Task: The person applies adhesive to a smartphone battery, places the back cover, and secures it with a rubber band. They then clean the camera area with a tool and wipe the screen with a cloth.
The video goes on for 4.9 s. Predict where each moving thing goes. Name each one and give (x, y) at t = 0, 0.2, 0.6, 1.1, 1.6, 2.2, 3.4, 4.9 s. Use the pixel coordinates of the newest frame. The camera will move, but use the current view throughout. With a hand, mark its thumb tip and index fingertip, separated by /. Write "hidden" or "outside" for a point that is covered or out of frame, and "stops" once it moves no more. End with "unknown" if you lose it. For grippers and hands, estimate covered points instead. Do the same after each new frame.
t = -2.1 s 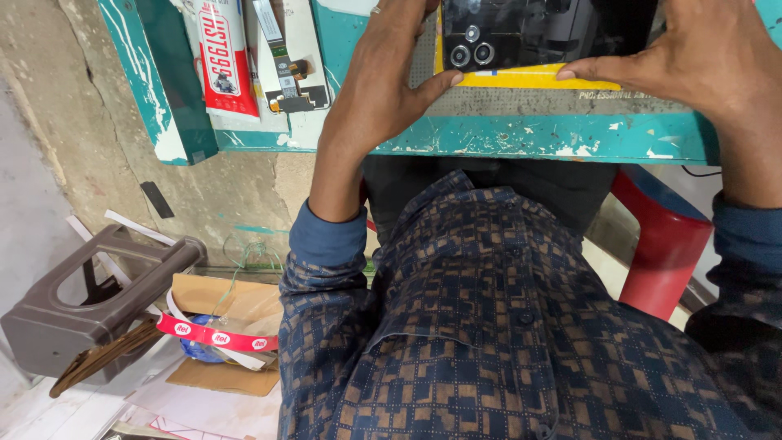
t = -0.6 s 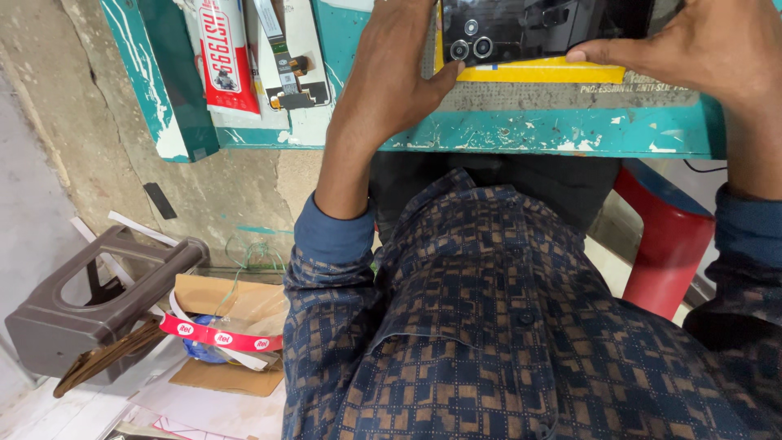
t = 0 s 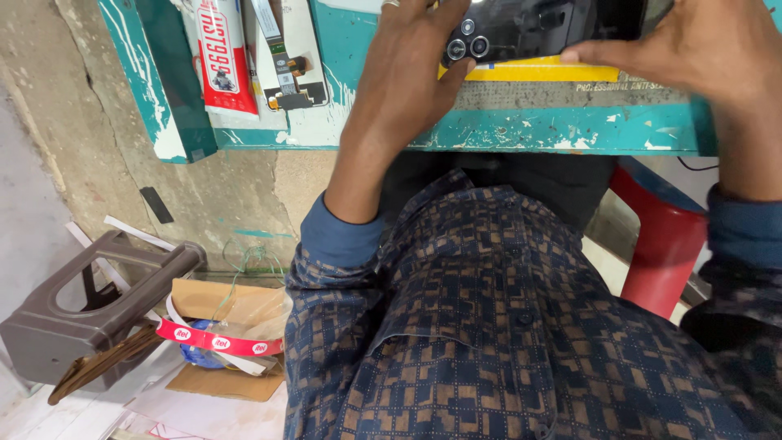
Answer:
black smartphone: (542, 17) (539, 18) (532, 20) (530, 15) (583, 56) (563, 62) (532, 94) (528, 81)
left hand: (467, 60)/outside (467, 59)/outside (453, 66)/outside (455, 64)/outside (480, 64)/(478, 39) (493, 83)/(487, 48) (503, 129)/(494, 129) (498, 153)/(489, 131)
right hand: (583, 61)/(635, 18) (613, 40)/(653, 24) unknown

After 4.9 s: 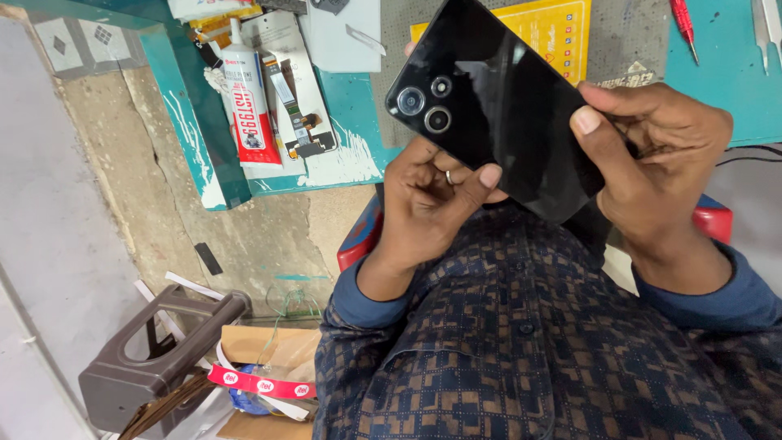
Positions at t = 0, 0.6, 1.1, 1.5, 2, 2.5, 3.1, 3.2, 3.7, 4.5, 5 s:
black smartphone: (503, 110) (533, 121) (556, 157) (555, 161) (491, 103) (488, 95) (538, 29) (528, 39) (498, 79) (496, 87) (491, 93)
left hand: (488, 176)/(476, 157) (500, 170)/(495, 137) (515, 184)/(513, 138) (509, 177)/(504, 133) (473, 110)/(447, 43) (456, 86)/(452, 45) (432, 39)/(408, 0) (423, 41)/(420, 17) (428, 55)/(433, 24) (434, 50)/(439, 6) (398, 38)/(431, 4)
right hand: (590, 110)/(587, 98) (571, 127)/(570, 113) (586, 131)/(582, 115) (566, 153)/(575, 116) (541, 136)/(524, 94) (538, 162)/(525, 149) (589, 66)/(596, 42) (585, 79)/(587, 50) (532, 145)/(560, 58) (545, 165)/(564, 57) (554, 170)/(560, 61)

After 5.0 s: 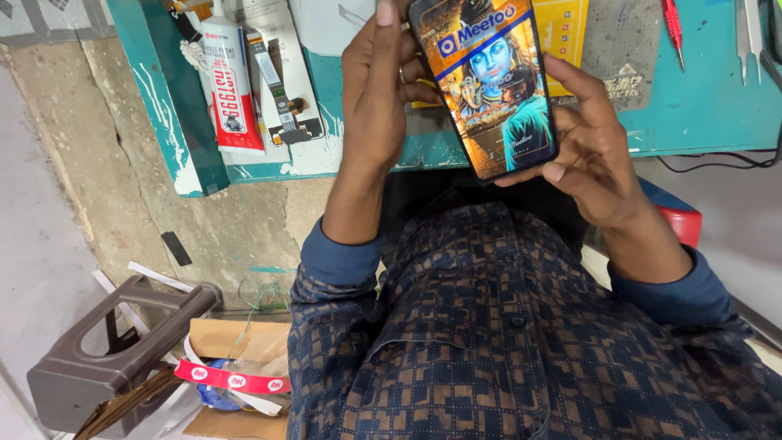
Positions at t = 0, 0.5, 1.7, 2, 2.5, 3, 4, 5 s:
black smartphone: (485, 83) (488, 85) (495, 84) (492, 84) (499, 62) (506, 87) (516, 131) (512, 77)
left hand: (395, 20)/outside (395, 22)/(440, 18) (404, 32)/outside (404, 30)/outside (390, 28)/outside (449, 105)/(449, 57) (463, 106)/(467, 95) (502, 112)/(536, 72)
right hand: (544, 164)/(554, 55) (522, 161)/(553, 53) (532, 145)/(559, 52) (532, 146)/(554, 53) (536, 114)/(548, 71) (543, 113)/(577, 48) (551, 103)/(564, 92) (564, 63)/(559, 56)

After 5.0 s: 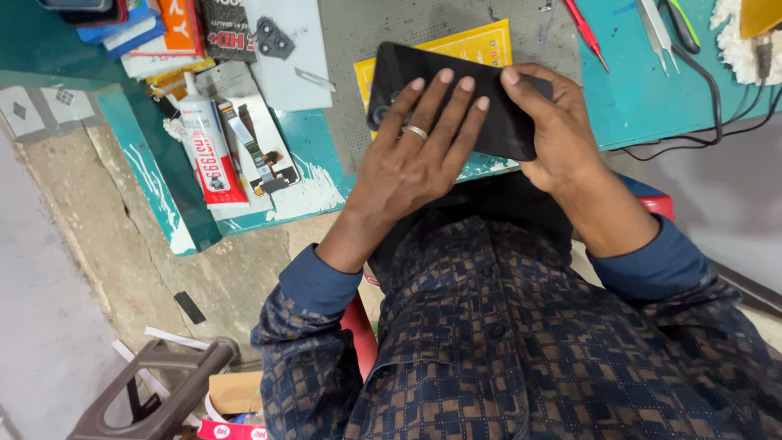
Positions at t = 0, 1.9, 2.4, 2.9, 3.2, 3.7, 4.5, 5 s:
black smartphone: (462, 103) (365, 105) (414, 116) (432, 134) (410, 125) (455, 165) (455, 172) (435, 189)
yellow rubber band: hidden hidden (483, 77) (499, 99) (541, 82) (443, 143) (507, 133) (506, 173)
left hand: (459, 135)/(481, 96) (380, 117)/(374, 103) (403, 112)/(415, 89) (432, 132)/(438, 116) (421, 125)/(423, 113) (418, 180)/(421, 146) (438, 187)/(429, 162) (430, 206)/(429, 180)

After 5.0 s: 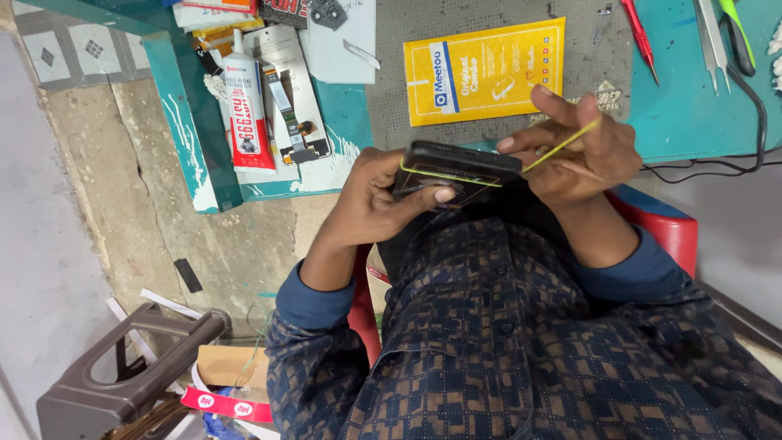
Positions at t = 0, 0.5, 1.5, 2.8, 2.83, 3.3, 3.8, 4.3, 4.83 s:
black smartphone: (455, 177) (467, 190) (454, 169) (427, 144) (430, 143) (472, 169) (476, 186) (466, 149) (472, 163)
yellow rubber band: (525, 169) (487, 189) (459, 159) (483, 130) (486, 130) (493, 166) (477, 192) (511, 140) (532, 160)
left hand: (448, 192)/(450, 169) (437, 203)/(446, 179) (435, 141)/(454, 125) (407, 128)/(415, 115) (414, 131)/(416, 116) (465, 183)/(471, 107) (465, 201)/(469, 81) (412, 133)/(414, 117) (423, 142)/(422, 127)
right hand: (540, 162)/(586, 91) (463, 226)/(474, 157) (484, 194)/(506, 178) (570, 85)/(573, 23) (571, 88)/(569, 23) (471, 176)/(473, 142) (481, 172)/(505, 175) (492, 197)/(524, 89) (522, 213)/(572, 139)

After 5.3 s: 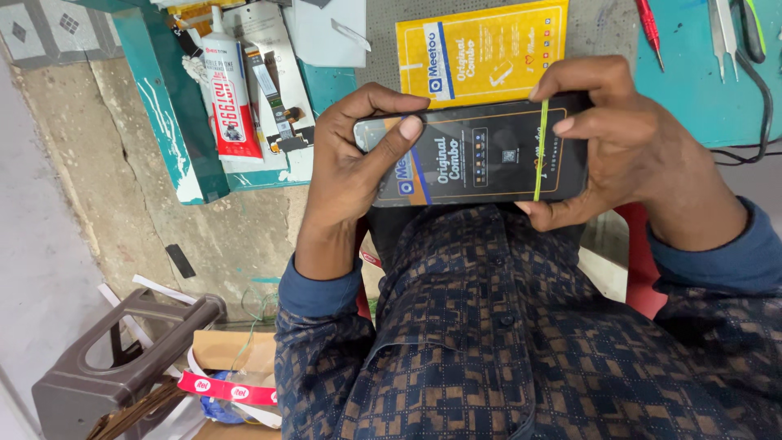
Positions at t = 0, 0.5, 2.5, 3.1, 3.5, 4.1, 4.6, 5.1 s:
black smartphone: (472, 152) (468, 154) (429, 144) (439, 118) (415, 152) (453, 150) (476, 170) (440, 156)
yellow rubber band: (540, 149) (538, 153) (455, 209) (465, 191) (443, 219) hidden hidden (436, 203)
yellow rubber band: hidden hidden (528, 40) (478, 84) (488, 82) (504, 143) (462, 165) (465, 149)
left hand: (419, 127)/(421, 109) (421, 126)/(422, 109) (427, 141)/(444, 120) (432, 98)/(450, 81) (384, 119)/(408, 103) (453, 171)/(395, 72) (459, 189)/(456, 143) (452, 164)/(436, 125)
right hand: (530, 210)/(570, 126) (529, 213)/(565, 118) (548, 33)/(560, 12) (479, 96)/(487, 95) (584, 24)/(569, 54) (500, 198)/(484, 115) (496, 194)/(506, 138) (508, 150)/(521, 147)

